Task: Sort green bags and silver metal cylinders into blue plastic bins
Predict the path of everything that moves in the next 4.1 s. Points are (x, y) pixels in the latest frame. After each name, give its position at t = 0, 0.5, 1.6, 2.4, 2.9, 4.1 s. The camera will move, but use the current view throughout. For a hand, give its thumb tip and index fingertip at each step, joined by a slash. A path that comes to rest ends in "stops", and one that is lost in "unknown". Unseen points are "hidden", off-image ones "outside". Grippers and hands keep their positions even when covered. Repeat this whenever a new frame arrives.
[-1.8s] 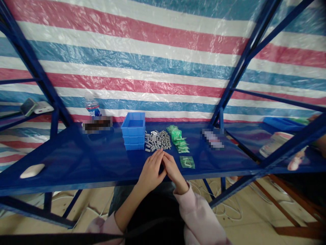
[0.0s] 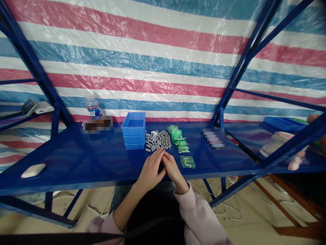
blue plastic bin: (134, 124) (134, 124) (164, 167) (153, 160) (153, 164) (162, 160)
small green bag: (188, 162) (188, 162) (188, 162) (188, 162) (186, 161) (185, 146)
left hand: (165, 167)/(166, 152) (145, 139)/(146, 129) (147, 182)/(155, 185) (137, 169)/(140, 174) (139, 170)/(137, 178) (155, 161)/(155, 150)
right hand: (160, 155)/(156, 153) (158, 155)/(155, 154) (183, 150)/(168, 146) (188, 157)/(193, 150) (186, 161)/(192, 157) (187, 148)/(191, 145)

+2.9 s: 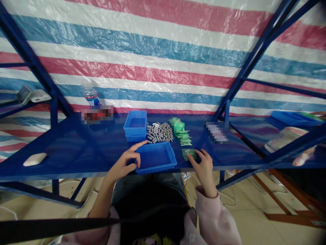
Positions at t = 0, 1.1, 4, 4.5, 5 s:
blue plastic bin: (155, 157) (164, 153) (167, 151) stops
small green bag: (189, 154) (191, 140) (154, 151) (153, 150) (152, 149)
left hand: (141, 163)/(139, 170) (156, 154)/(157, 143) (102, 130)/(108, 124) (155, 149)/(157, 147) (154, 151)/(153, 152)
right hand: (188, 154)/(194, 150) (191, 141)/(195, 139) (155, 148)/(153, 145) (156, 152)/(150, 150) (162, 147)/(156, 146)

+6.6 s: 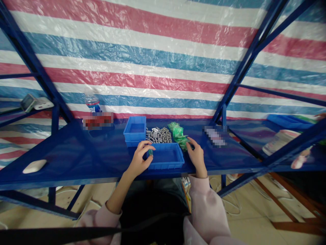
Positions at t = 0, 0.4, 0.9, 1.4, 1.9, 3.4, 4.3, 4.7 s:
small green bag: (183, 146) (184, 144) (185, 144) (187, 143) (191, 144) (160, 152) (154, 150) (153, 150)
right hand: (188, 143)/(188, 138) (188, 142)/(186, 140) (181, 144)/(181, 137) (185, 144)/(187, 137) (188, 143)/(198, 135) (159, 158)/(157, 145) (155, 155)/(153, 144) (153, 154)/(153, 141)

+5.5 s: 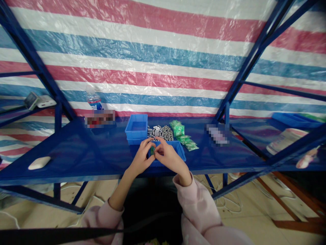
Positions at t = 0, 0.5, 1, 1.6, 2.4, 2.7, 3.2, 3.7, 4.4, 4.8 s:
small green bag: (192, 146) (192, 146) (192, 146) (195, 142) (187, 143) (186, 142) (161, 151) (154, 148) (154, 150) (154, 151)
right hand: (156, 153)/(153, 137) (167, 146)/(164, 135) (193, 146)/(198, 143) (198, 144)/(200, 142) (192, 139)/(192, 140) (191, 137)/(190, 138) (164, 145)/(162, 143) (157, 152)/(156, 146) (159, 150)/(157, 150) (158, 152)/(155, 151)

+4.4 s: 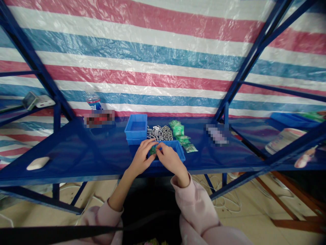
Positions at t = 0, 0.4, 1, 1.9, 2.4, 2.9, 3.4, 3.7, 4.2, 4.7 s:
small green bag: (191, 148) (191, 148) (190, 148) (190, 149) (190, 151) (198, 141) (175, 143) (165, 147) (155, 149) (155, 151)
left hand: (155, 154)/(159, 144) (154, 154)/(157, 149) (154, 154)/(156, 151) (153, 154)/(156, 151) (153, 154)/(156, 151) (153, 154)/(156, 151) (154, 154)/(157, 151) (154, 154)/(157, 151) (154, 154)/(157, 150) (156, 154)/(160, 146)
right hand: (158, 150)/(156, 150) (157, 152)/(154, 151) (180, 139)/(179, 135) (190, 149)/(198, 147) (193, 152)/(195, 150) (199, 143)/(199, 142) (175, 144)/(176, 144) (166, 149)/(166, 149) (157, 149)/(157, 151) (160, 150)/(156, 154)

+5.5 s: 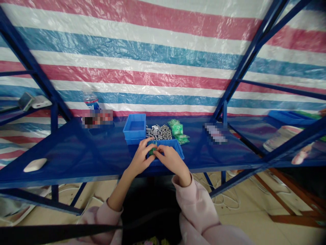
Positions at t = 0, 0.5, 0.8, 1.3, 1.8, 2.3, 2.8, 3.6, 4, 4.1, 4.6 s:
small green bag: (182, 139) (182, 139) (182, 139) (181, 138) (190, 132) (171, 143) (163, 151) (156, 150) hidden hidden hidden
right hand: (155, 151)/(155, 155) (160, 149)/(157, 151) (187, 134)/(186, 131) (181, 140)/(179, 135) (195, 134)/(193, 130) (175, 140)/(173, 140) (165, 147)/(163, 148) (156, 155)/(154, 153) (157, 155)/(154, 154) (158, 154)/(154, 151) (155, 153)/(156, 150)

